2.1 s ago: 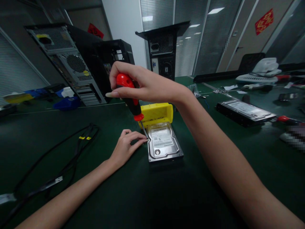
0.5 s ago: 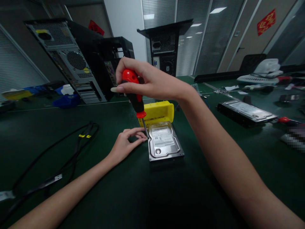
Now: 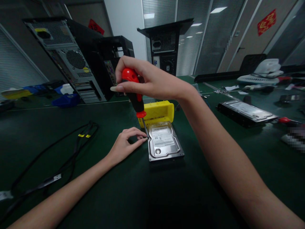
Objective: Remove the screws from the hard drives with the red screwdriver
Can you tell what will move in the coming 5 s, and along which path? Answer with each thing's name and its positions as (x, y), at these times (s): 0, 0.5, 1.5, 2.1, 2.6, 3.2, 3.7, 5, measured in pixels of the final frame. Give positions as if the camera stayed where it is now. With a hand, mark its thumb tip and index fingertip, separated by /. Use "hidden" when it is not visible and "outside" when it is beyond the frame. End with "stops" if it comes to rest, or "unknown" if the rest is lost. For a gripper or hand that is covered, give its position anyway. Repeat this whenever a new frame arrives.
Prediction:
right hand: (117, 90)/(121, 86) (116, 86)/(138, 93) (116, 84)/(147, 95) (121, 94)/(125, 84) (124, 83)/(122, 83) (122, 68)/(116, 85) (112, 79)/(112, 81) (111, 91)/(116, 81)

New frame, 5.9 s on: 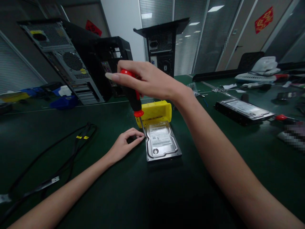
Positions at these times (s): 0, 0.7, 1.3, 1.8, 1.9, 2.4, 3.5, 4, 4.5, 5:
left hand: (143, 137)/(145, 138) (148, 143)/(144, 138) (148, 139)/(146, 140) (148, 140)/(147, 139) (147, 140)/(147, 138) (143, 142)/(144, 138) stops
right hand: (115, 75)/(120, 85) (110, 77)/(114, 84) (108, 85)/(115, 84) (113, 92)/(116, 84) (117, 90)/(118, 82) (120, 67)/(137, 87) (120, 83)/(146, 92) (126, 65)/(143, 90) (121, 86)/(121, 83) (119, 89)/(119, 85)

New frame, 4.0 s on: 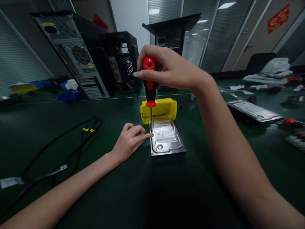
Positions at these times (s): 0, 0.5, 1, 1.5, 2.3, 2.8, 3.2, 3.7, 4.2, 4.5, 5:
red and black screwdriver: (151, 93) (148, 96) (147, 97) (147, 97) (146, 97) stops
left hand: (145, 136)/(152, 134) (147, 136)/(150, 133) (147, 136)/(149, 133) (147, 135)/(150, 134) (147, 136)/(150, 134) (148, 135)/(150, 134) (147, 136)/(150, 134) (147, 136)/(150, 134) (147, 136)/(150, 134) (150, 137)/(149, 132) (152, 135)/(151, 134)
right hand: (143, 57)/(153, 85) (135, 78)/(133, 76) (132, 82)/(131, 78) (131, 82)/(130, 80) (130, 82)/(128, 78) (123, 89)/(123, 81) (114, 78)/(124, 82) (129, 87)/(125, 84) (120, 90)/(129, 82) (122, 79)/(129, 81) (122, 82)/(129, 82)

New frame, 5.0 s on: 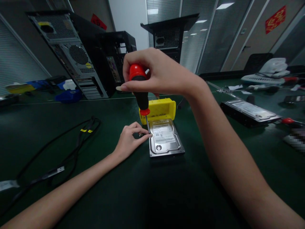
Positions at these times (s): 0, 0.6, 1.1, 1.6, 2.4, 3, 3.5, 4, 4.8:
right hand: (118, 83)/(126, 83) (118, 87)/(127, 82) (122, 84)/(125, 82) (115, 69)/(126, 83) (118, 89)/(126, 83) (121, 87)/(126, 82) (118, 76)/(127, 82) (121, 89)/(127, 82) (115, 77)/(125, 85)

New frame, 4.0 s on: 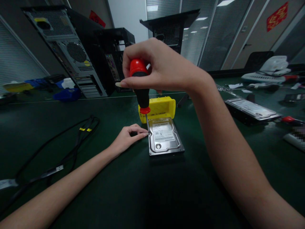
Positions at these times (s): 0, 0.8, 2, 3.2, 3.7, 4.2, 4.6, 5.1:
right hand: (119, 85)/(126, 78) (113, 71)/(123, 82) (116, 84)/(125, 81) (114, 87)/(123, 80) unknown

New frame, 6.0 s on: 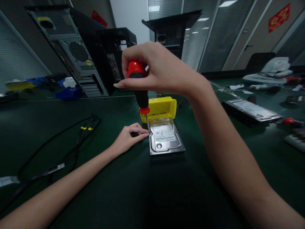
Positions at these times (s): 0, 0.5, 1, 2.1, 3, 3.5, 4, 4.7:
red and black screwdriver: (142, 99) (142, 98) (141, 97) (141, 97) (137, 99) (156, 66) (175, 70) (204, 125)
right hand: (115, 85)/(126, 77) (121, 63)/(124, 81) (113, 69)/(124, 74) (119, 85)/(124, 75) (114, 88)/(117, 77) (141, 23)/(146, 24) (169, 36)/(172, 36) (187, 112)/(188, 114)

